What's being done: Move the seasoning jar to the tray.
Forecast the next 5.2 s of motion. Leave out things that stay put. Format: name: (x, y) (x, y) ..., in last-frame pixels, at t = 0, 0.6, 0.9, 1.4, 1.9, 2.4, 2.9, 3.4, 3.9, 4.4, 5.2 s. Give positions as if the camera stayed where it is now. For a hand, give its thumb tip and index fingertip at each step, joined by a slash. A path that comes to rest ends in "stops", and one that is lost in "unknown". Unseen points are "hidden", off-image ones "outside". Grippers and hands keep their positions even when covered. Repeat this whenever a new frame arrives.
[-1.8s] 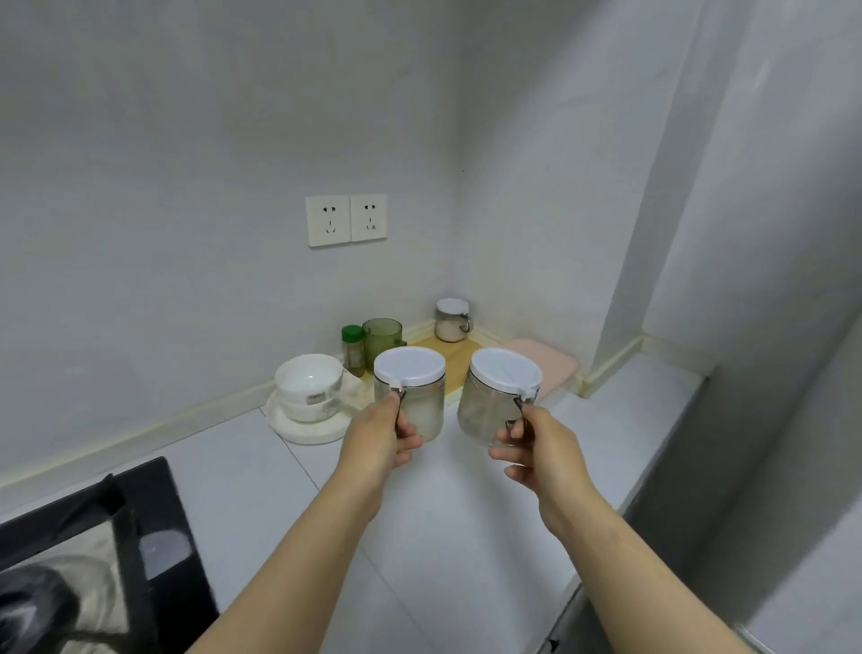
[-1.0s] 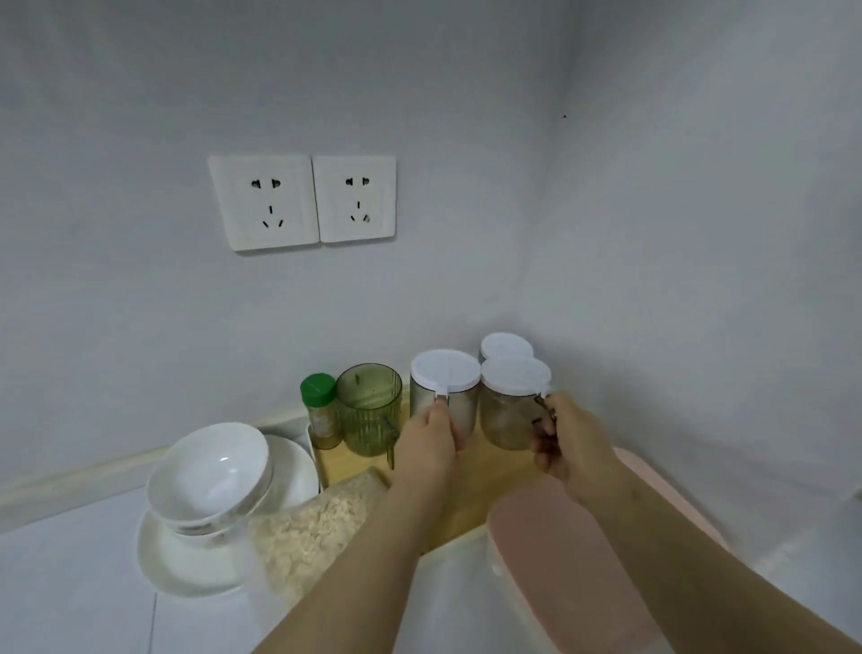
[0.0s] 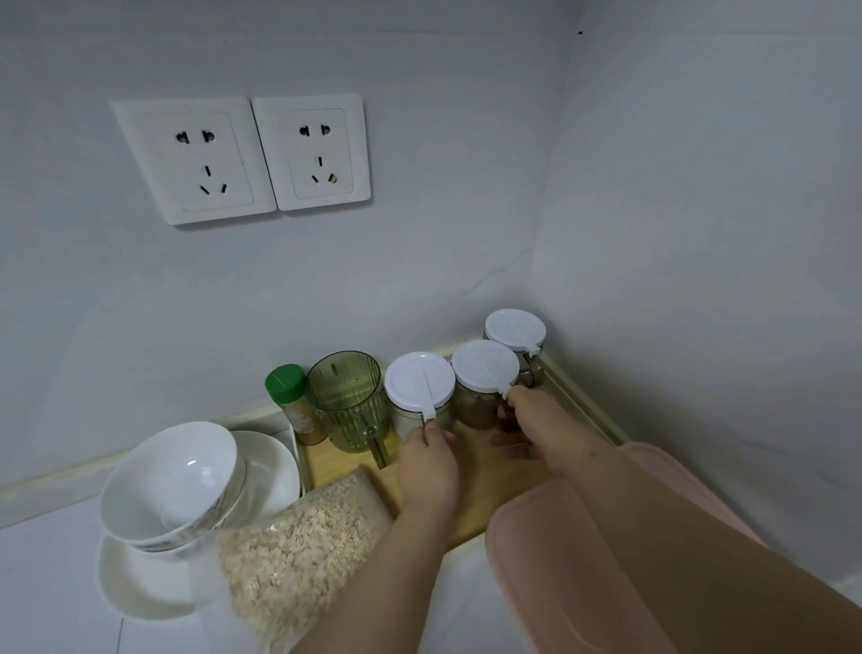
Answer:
white-lidded jar of white seasoning: (420, 396) (423, 399) (423, 400) (423, 400) (423, 400) (423, 400) (408, 379) (404, 376) (400, 396) (400, 396) hidden
white-lidded jar of dark seasoning: (485, 383) (486, 383) (486, 381) (486, 381) (488, 381) (481, 373) (469, 371) (463, 367) (466, 364) (466, 364) hidden
green-capped spice shaker: (295, 403) (295, 403) (285, 372) (281, 383) (334, 430) (310, 438) (310, 438) (310, 438) (310, 438) (310, 438) hidden
green ribbed cup: (349, 401) (349, 401) (349, 401) (349, 401) (349, 401) (335, 381) (328, 389) (328, 389) (328, 389) (328, 389) hidden
left hand: (424, 419)/(450, 434) (405, 415)/(403, 414) (289, 396)/(304, 348) (272, 386)/(277, 344) (328, 436)/(346, 397) (410, 412)/(399, 355) (435, 405)/(430, 363) (429, 395)/(416, 353) (332, 425)/(343, 383) outside unknown
right hand: (510, 402)/(499, 416) (508, 400)/(508, 406) (485, 391)/(505, 370) (482, 395)/(500, 370) (481, 398)/(496, 369) (432, 405)/(471, 367) (464, 396)/(461, 364) (459, 390)/(460, 352) (395, 426)/(401, 394) outside unknown

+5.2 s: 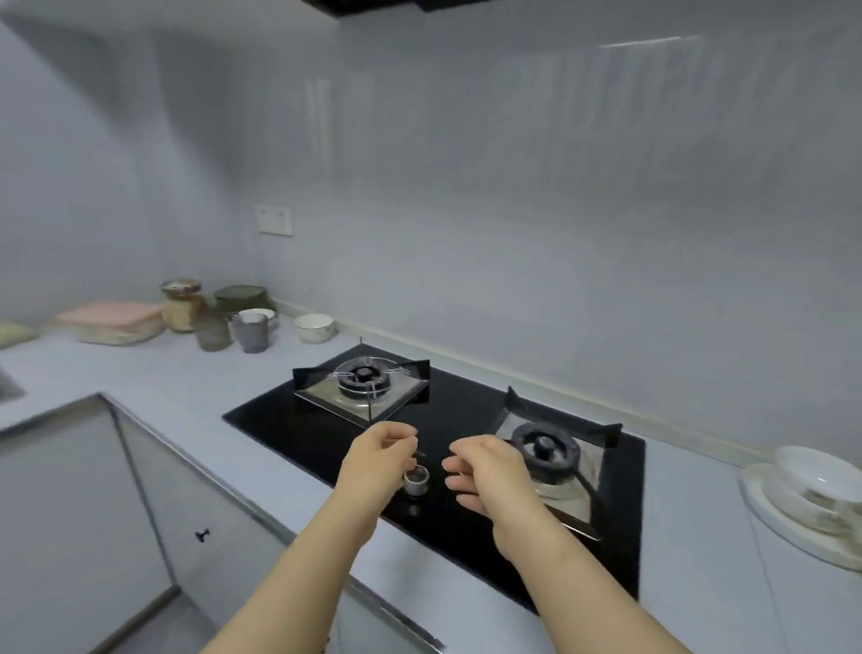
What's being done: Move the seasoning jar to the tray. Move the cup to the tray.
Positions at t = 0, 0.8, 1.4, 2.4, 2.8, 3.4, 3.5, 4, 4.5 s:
blue-grey textured cup: (252, 332) (252, 332) (252, 332) (247, 335) (244, 339) stops
left hand: (413, 435)/(421, 429) (86, 328)/(96, 325) (168, 301)/(176, 298) (213, 322)/(222, 306) (204, 328)/(226, 312) (190, 322)/(222, 313) (192, 320)/(219, 316) (214, 319)/(213, 302) (213, 318)/(224, 297)
right hand: (457, 446)/(449, 443) (120, 332)/(113, 333) (205, 310)/(198, 307) (222, 320)/(253, 310) (223, 332)/(244, 313) (217, 336)/(237, 318) (216, 337)/(237, 319) (215, 339)/(238, 319) (220, 337)/(248, 316)

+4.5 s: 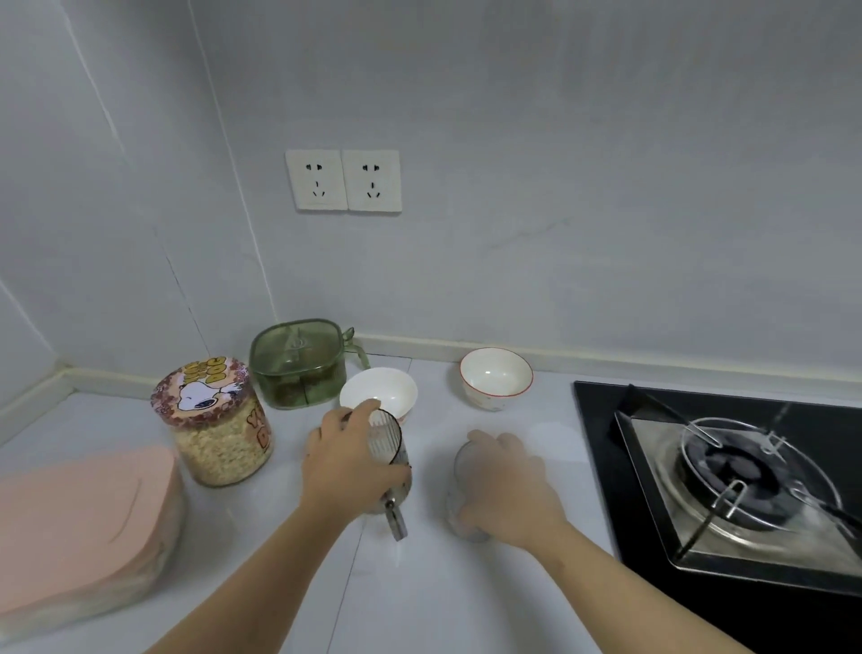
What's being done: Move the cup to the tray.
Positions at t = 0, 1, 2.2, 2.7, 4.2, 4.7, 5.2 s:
smoky grey ribbed mug: (381, 461) outside outside outside outside outside outside
blue-grey textured cup: (475, 490) hidden outside outside outside outside outside
left hand: (402, 462)/(375, 395) outside outside outside outside outside outside

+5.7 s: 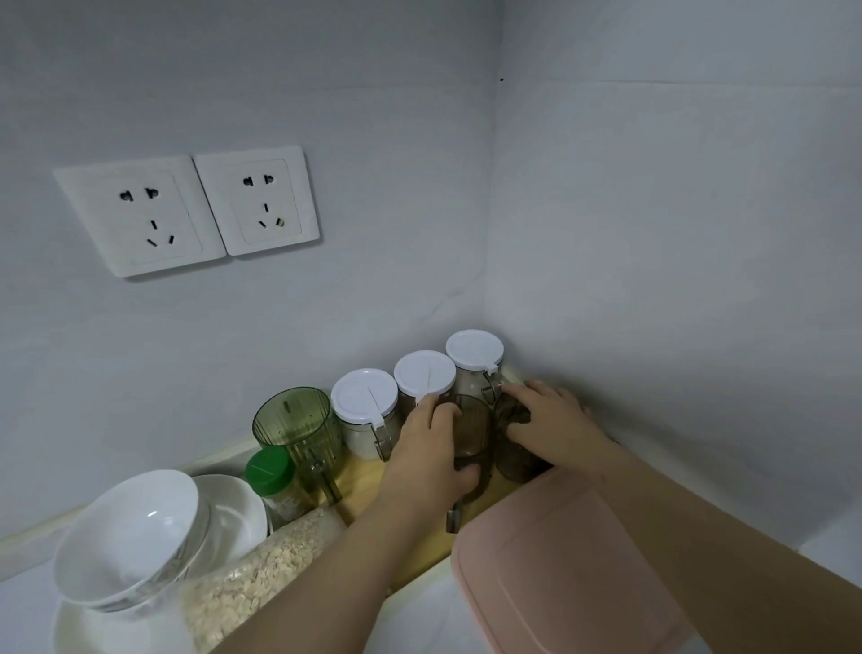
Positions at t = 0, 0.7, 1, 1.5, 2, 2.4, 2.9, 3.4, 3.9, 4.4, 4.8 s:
green-capped spice shaker: (277, 484) (277, 484) (277, 484) (277, 484) (268, 458) (259, 430) (474, 399) (521, 430) (507, 449) (499, 450) (502, 473)
smoky grey ribbed mug: (463, 442) (468, 422) (467, 413) (464, 432) (467, 407) (453, 411) (463, 426) stops
blue-grey textured cup: (523, 438) (519, 423) (515, 420) (513, 435) stops
left hand: (479, 459)/(462, 403) (473, 447)/(457, 378) (480, 431)/(453, 374) (361, 435)/(357, 399) (285, 474)/(279, 426) (274, 442)/(251, 379) (468, 402)/(427, 325) (465, 447)/(460, 417) (435, 453)/(433, 431) (426, 451)/(425, 432) (274, 462)/(285, 439)
right hand: (506, 424)/(498, 375) (507, 438)/(498, 370) (503, 437)/(498, 367) (438, 411)/(433, 371) (407, 433)/(397, 399) (398, 425)/(388, 386) (450, 396)/(465, 349) (499, 422)/(515, 391) (494, 467)/(501, 417) (491, 456)/(498, 395) (307, 413)/(329, 355)

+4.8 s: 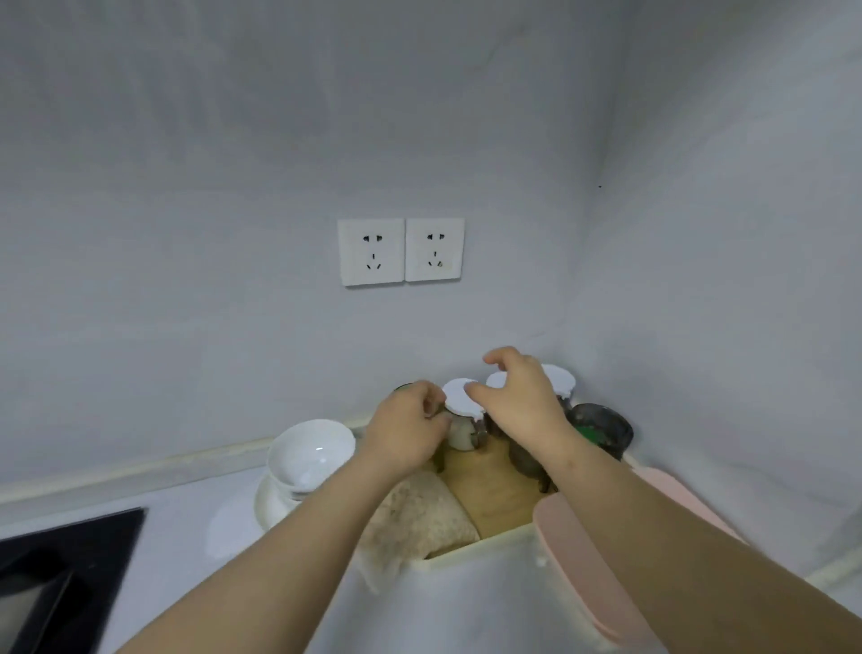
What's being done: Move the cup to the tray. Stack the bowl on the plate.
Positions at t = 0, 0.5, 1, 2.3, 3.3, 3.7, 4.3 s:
left hand: (446, 405)/(448, 395) outside unknown
right hand: (467, 379)/(479, 349) (20, 572)/(16, 565) unknown

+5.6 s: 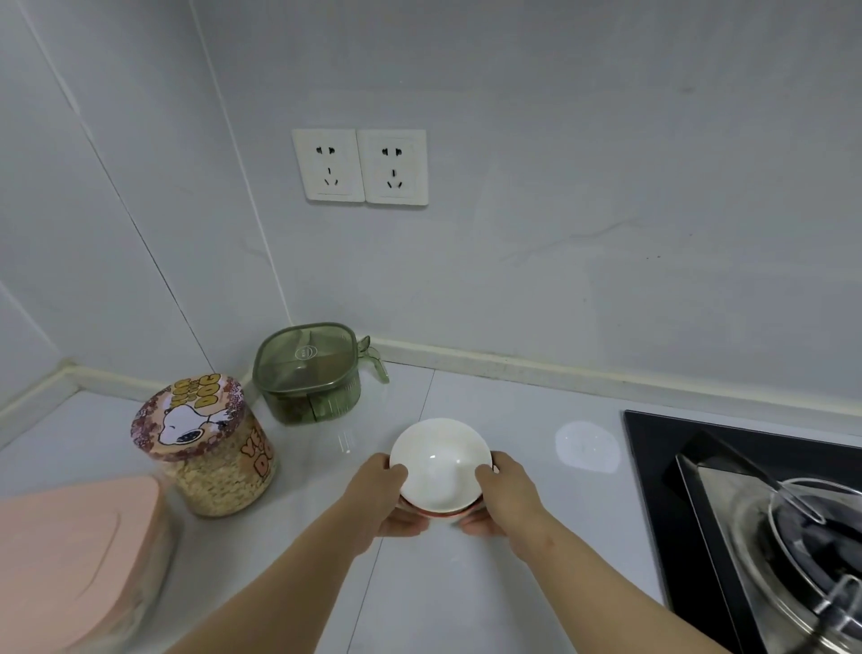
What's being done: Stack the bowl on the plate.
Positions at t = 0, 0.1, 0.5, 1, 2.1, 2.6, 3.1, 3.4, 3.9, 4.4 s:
small white bowl: (440, 464) (443, 466) (564, 447) outside outside outside outside outside outside outside
red-rimmed white bowl: (440, 510) (442, 520) (572, 521) outside outside outside outside outside outside outside
left hand: (399, 470)/(406, 462) (400, 473)/(407, 466) (519, 443)/(519, 442) outside outside outside outside outside outside outside
right hand: (484, 471)/(468, 460) (488, 473)/(473, 463) (623, 477)/(611, 473) outside unknown

